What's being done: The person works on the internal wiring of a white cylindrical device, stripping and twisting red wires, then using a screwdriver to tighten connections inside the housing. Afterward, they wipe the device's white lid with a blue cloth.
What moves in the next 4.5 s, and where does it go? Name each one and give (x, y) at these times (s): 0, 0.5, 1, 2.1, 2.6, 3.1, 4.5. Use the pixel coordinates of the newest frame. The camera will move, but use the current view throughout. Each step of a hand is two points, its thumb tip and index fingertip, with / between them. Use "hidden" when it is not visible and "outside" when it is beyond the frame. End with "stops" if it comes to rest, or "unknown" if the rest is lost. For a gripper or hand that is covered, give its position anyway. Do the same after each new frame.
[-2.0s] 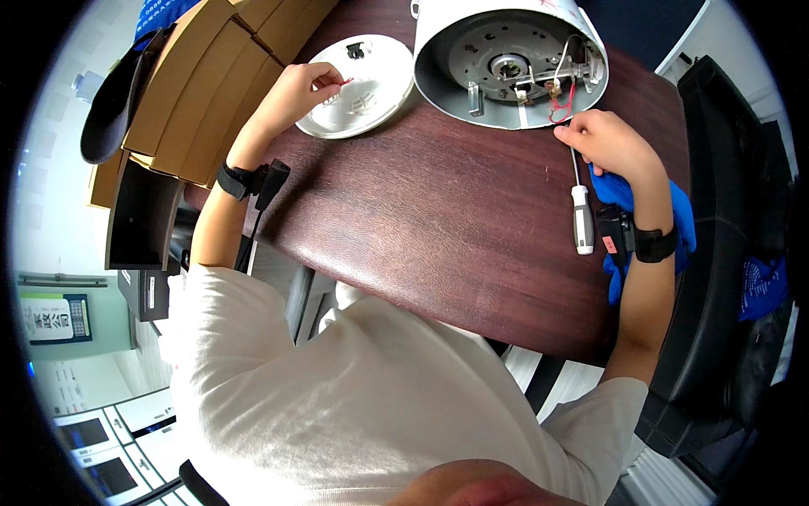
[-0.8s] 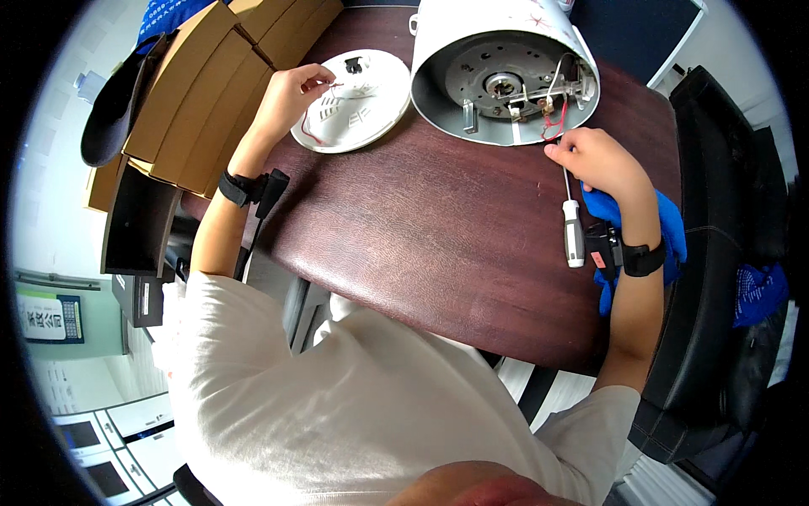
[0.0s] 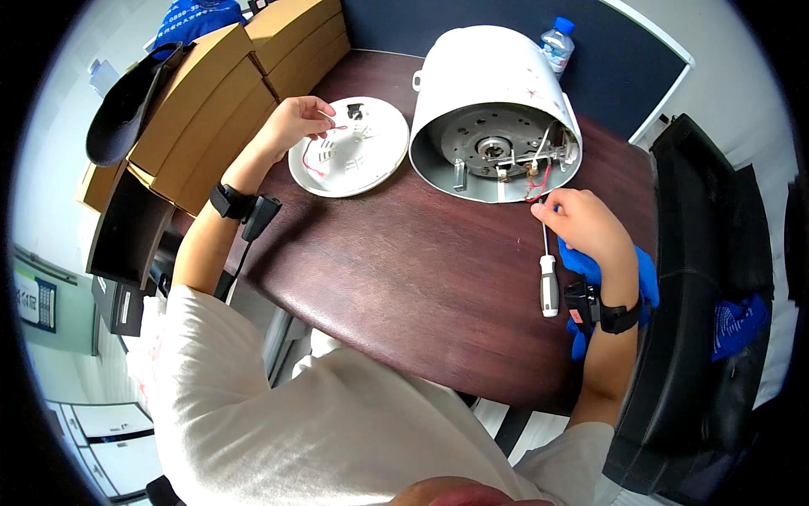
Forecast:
loose red wire with frayed ends: (311, 142) (379, 188) (498, 212) (559, 256) (546, 243) (546, 250) (543, 244)
left hand: (330, 123)/(331, 118) (398, 143)/(400, 141) (516, 163)/(521, 155) (529, 160)/(534, 159) (530, 157)/(536, 156) (529, 160)/(537, 162) (533, 158)/(542, 156)
right hand: (534, 208)/(552, 222) (495, 209)/(500, 209) (532, 167)/(521, 163) (536, 176)/(539, 182) (536, 180)/(531, 178) (541, 180)/(543, 181) (541, 174)/(543, 172)

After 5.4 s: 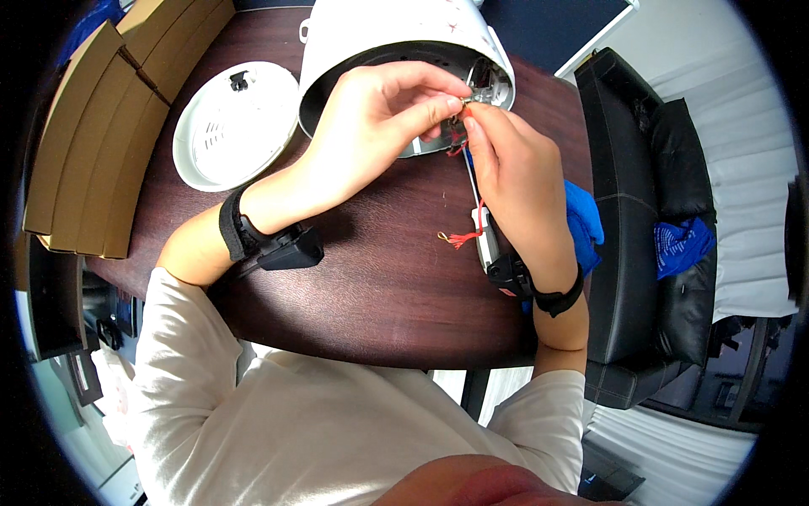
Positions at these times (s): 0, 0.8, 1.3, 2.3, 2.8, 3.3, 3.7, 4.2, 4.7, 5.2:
loose red wire with frayed ends: (480, 209) (481, 212) (480, 219) (500, 133) (548, 92) (533, 96) (532, 105) (532, 105) (521, 162) (500, 196)
left hand: (453, 105)/(463, 96) (456, 113)/(459, 109) (451, 120)/(453, 121) (452, 93)/(464, 65) (467, 144)/(479, 115) (471, 150)/(477, 150) (473, 153)/(479, 156) (470, 145)/(476, 145) (456, 120)/(460, 110) (449, 115)/(450, 106)
right hand: (467, 124)/(470, 115) (470, 141)/(468, 111) (466, 144)/(465, 127) (487, 142)/(482, 169) (532, 93)/(516, 113) (517, 97)/(499, 115) (509, 100)/(498, 118) (506, 105)/(492, 112) (466, 134)/(462, 149) (464, 135)/(475, 133)

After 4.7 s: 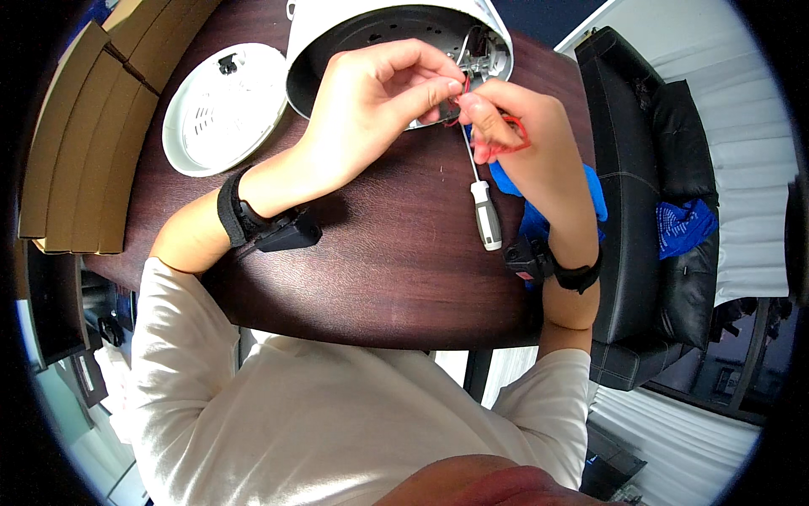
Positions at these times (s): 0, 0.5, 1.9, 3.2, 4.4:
loose red wire with frayed ends: (522, 132) (501, 166) (449, 159) (440, 161) (441, 163)
left hand: (451, 87)/(455, 78) (444, 83)/(445, 74) (411, 115)/(411, 105) stops
right hand: (462, 102)/(459, 118) (461, 104)/(472, 101) (467, 109)/(477, 99) (435, 113)/(429, 113) (481, 137)/(472, 106)

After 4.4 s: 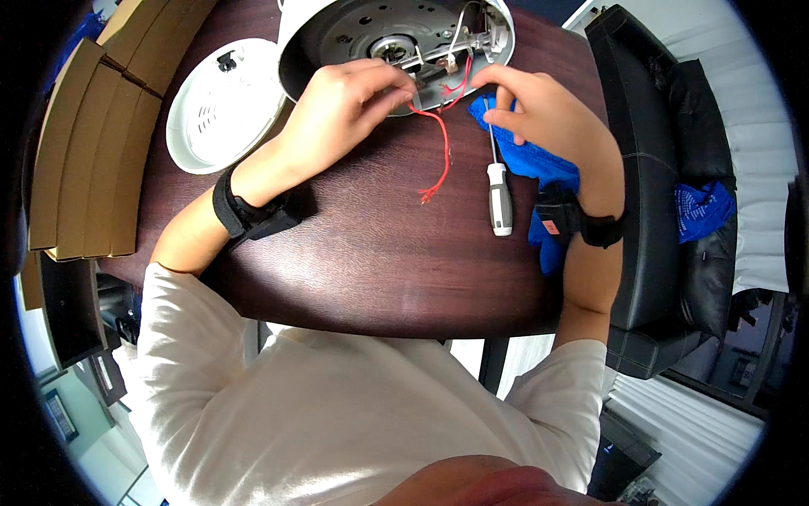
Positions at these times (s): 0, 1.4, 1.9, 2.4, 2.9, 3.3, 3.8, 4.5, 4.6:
loose red wire with frayed ends: (446, 145) (454, 155) (429, 163) (403, 165) (413, 159) (419, 154) (435, 139) (440, 151) (439, 152)
red internal lead of the cooker: (464, 83) (547, 86) (499, 88) (501, 90) (482, 91) (484, 80) (471, 85) stops
left hand: (405, 94)/(408, 86) (426, 102)/(419, 90) (419, 115)/(417, 109) (388, 101)/(384, 101) (392, 96)/(388, 96) (392, 101)/(392, 98) (393, 96)/(394, 88) (402, 98)/(406, 87) (401, 98)/(407, 87)
right hand: (488, 117)/(476, 86) (556, 82)/(535, 74) (505, 112)/(493, 107) (523, 97)/(504, 90) (485, 111)/(476, 102) (481, 79)/(472, 84) (435, 87)/(437, 106) (438, 81)/(429, 100) (438, 80)/(428, 98)

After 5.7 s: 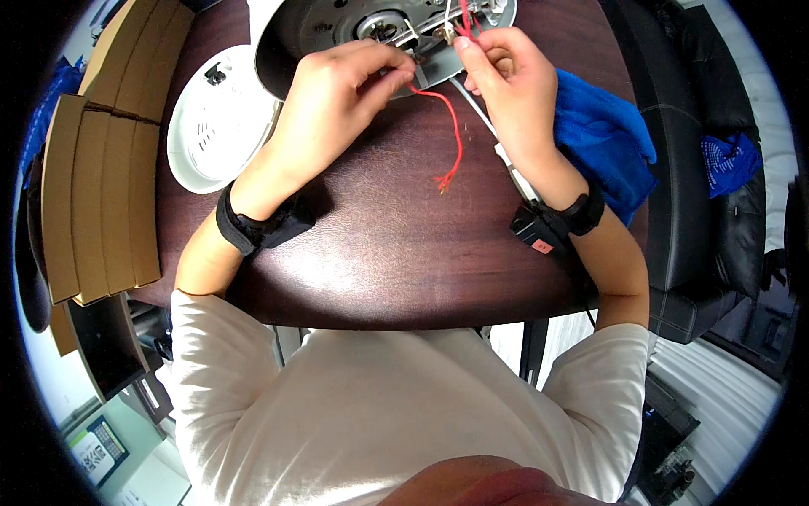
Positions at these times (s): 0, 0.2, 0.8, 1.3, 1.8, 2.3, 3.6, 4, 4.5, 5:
loose red wire with frayed ends: (456, 126) (456, 124) (456, 124) (426, 132) outside outside outside outside outside outside
blue cloth: (600, 137) (600, 137) (600, 137) (594, 135) (569, 150) (523, 117) (508, 123) (515, 124) (505, 119) (482, 124)
red internal lead of the cooker: (466, 29) (453, 35) (447, 52) (440, 43) stops
left hand: (404, 77)/(404, 65) (402, 76)/(404, 64) (403, 78)/(403, 67) (361, 74)/(363, 62) outside outside outside outside outside outside
right hand: (455, 45)/(469, 53) (456, 47)/(464, 42) (439, 66)/(445, 67) (517, 102)/(522, 60) (490, 118)/(487, 90) (443, 68)/(452, 60) (431, 89)/(467, 97) (447, 73)/(475, 77) (442, 67)/(456, 68) (428, 73)/(456, 93)

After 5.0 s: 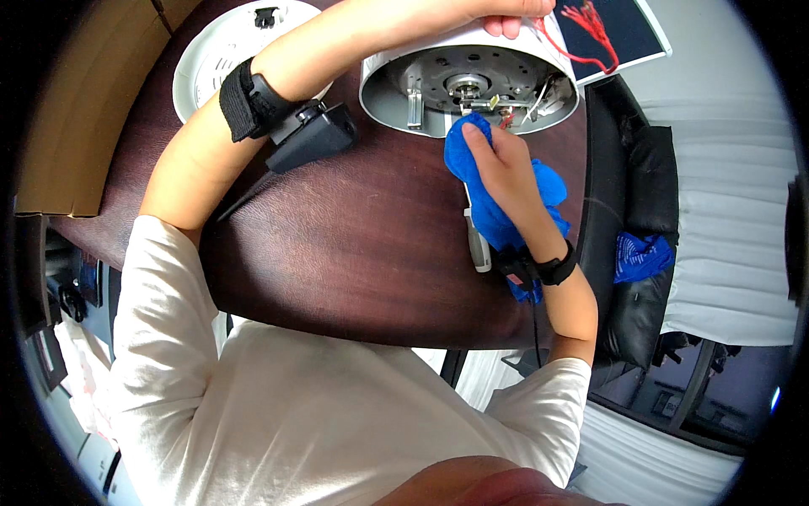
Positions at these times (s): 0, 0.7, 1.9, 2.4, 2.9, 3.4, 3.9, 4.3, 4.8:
blue cloth: (497, 190) (500, 195) (501, 195) (506, 180) (501, 210) (500, 180) stops
right hand: (465, 130)/(471, 152) (474, 145)/(486, 173) (494, 136)/(504, 160) (518, 120)/(497, 130) (496, 147)/(471, 161) (516, 112)/(517, 156) (518, 110)/(498, 123) (510, 104)/(497, 127) (512, 114)/(502, 138)

